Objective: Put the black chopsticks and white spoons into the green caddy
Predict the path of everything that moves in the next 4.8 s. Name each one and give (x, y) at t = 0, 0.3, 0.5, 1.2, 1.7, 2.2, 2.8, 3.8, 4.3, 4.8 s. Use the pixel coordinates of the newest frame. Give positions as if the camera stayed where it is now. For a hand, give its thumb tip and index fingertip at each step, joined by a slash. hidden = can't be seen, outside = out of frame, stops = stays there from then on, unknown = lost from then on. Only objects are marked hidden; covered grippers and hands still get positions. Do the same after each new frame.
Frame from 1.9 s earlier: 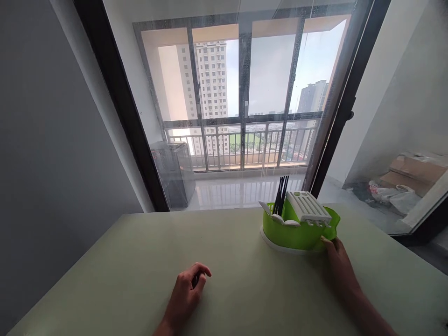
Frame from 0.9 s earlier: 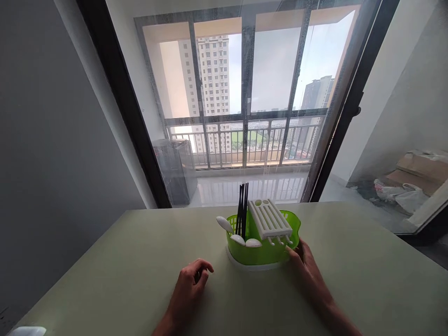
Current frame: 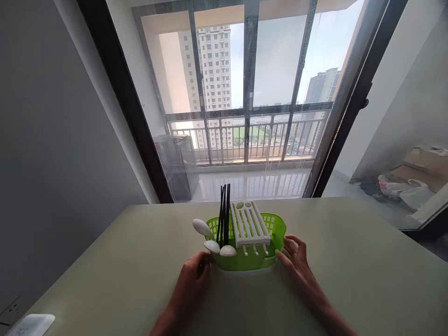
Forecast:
bunch of black chopsticks: (224, 217) (224, 217) (224, 217) (224, 217) (224, 217) (231, 213) (192, 188) outside (121, 317) (121, 317)
left hand: (208, 262)/(214, 267) (211, 262)/(217, 263) (211, 262)/(217, 261) (211, 260)/(216, 259) (183, 216)/(184, 214) (241, 194)/(234, 198) (164, 171)/(168, 173) (155, 265)/(148, 269) unknown
right hand: (280, 251)/(286, 239) (280, 249)/(286, 236) (280, 248)/(285, 232) (266, 261)/(278, 230) (265, 261)/(277, 231) (264, 261)/(275, 229) (264, 261)/(275, 229) (268, 264)/(276, 235) stops

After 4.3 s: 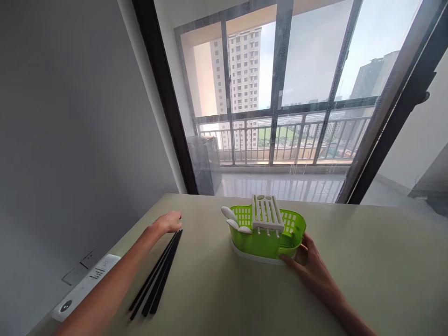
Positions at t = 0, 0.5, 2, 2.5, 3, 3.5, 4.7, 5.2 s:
bunch of white spoons: (234, 223) (234, 223) (239, 214) (237, 211) (228, 198) (197, 246) (178, 280) (184, 264)

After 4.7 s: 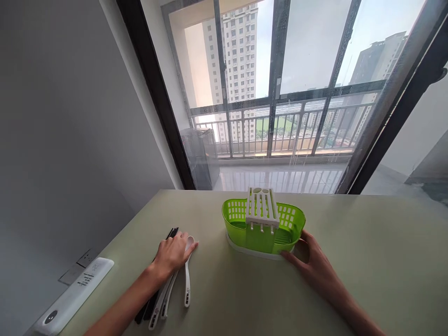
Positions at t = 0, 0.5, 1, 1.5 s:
green utensil caddy: (263, 226) (262, 225) (253, 215) (198, 203)
bunch of white spoons: (172, 284) (174, 273) stops
left hand: (195, 242)/(187, 244) (227, 210)/(224, 196) (261, 210)/(258, 191) (199, 192)/(198, 179)

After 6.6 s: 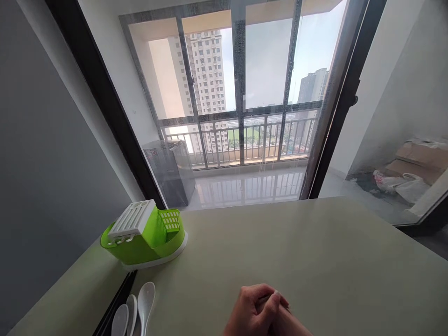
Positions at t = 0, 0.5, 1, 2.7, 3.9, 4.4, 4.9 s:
bunch of black chopsticks: (117, 303) (117, 303) (117, 303) (117, 303) outside outside (145, 333)
left hand: (281, 294)/(294, 308) (277, 301)/(288, 305) outside/(158, 319) outside outside outside (182, 332)/outside

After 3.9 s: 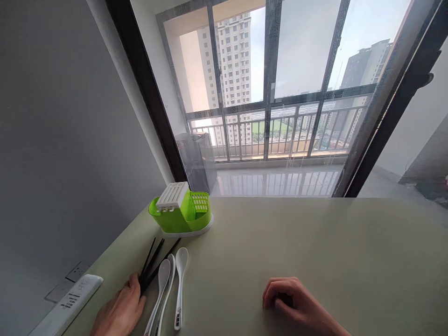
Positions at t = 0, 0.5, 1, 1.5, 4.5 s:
bunch of black chopsticks: (147, 273) (136, 270) (193, 262) (260, 246) (265, 282)
left hand: (137, 293)/(140, 283) (122, 299)/(127, 296) (214, 276)/(205, 299) (271, 252)/(268, 275) unknown
right hand: (275, 304)/(268, 316) (275, 304)/(268, 315) (271, 302)/(267, 313) (285, 262)/(269, 250) (257, 287)/(260, 257)

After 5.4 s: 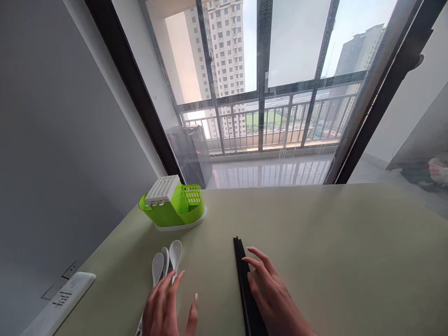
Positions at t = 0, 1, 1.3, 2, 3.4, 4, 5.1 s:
bunch of white spoons: (165, 268) (167, 271) (166, 269) (170, 268) (295, 268) (298, 294) (287, 303)
left hand: (185, 296)/(173, 271) (171, 278)/(163, 264) (165, 280)/(164, 265) (163, 281)/(172, 266) (281, 304)/(285, 256) (285, 301)/(287, 269) (227, 275)/(229, 246)
right hand: (253, 278)/(242, 263) (256, 279)/(248, 263) (257, 279)/(249, 264) (255, 277)/(248, 266) (281, 238)/(275, 235) (278, 241)/(271, 244) (269, 260)/(259, 264)

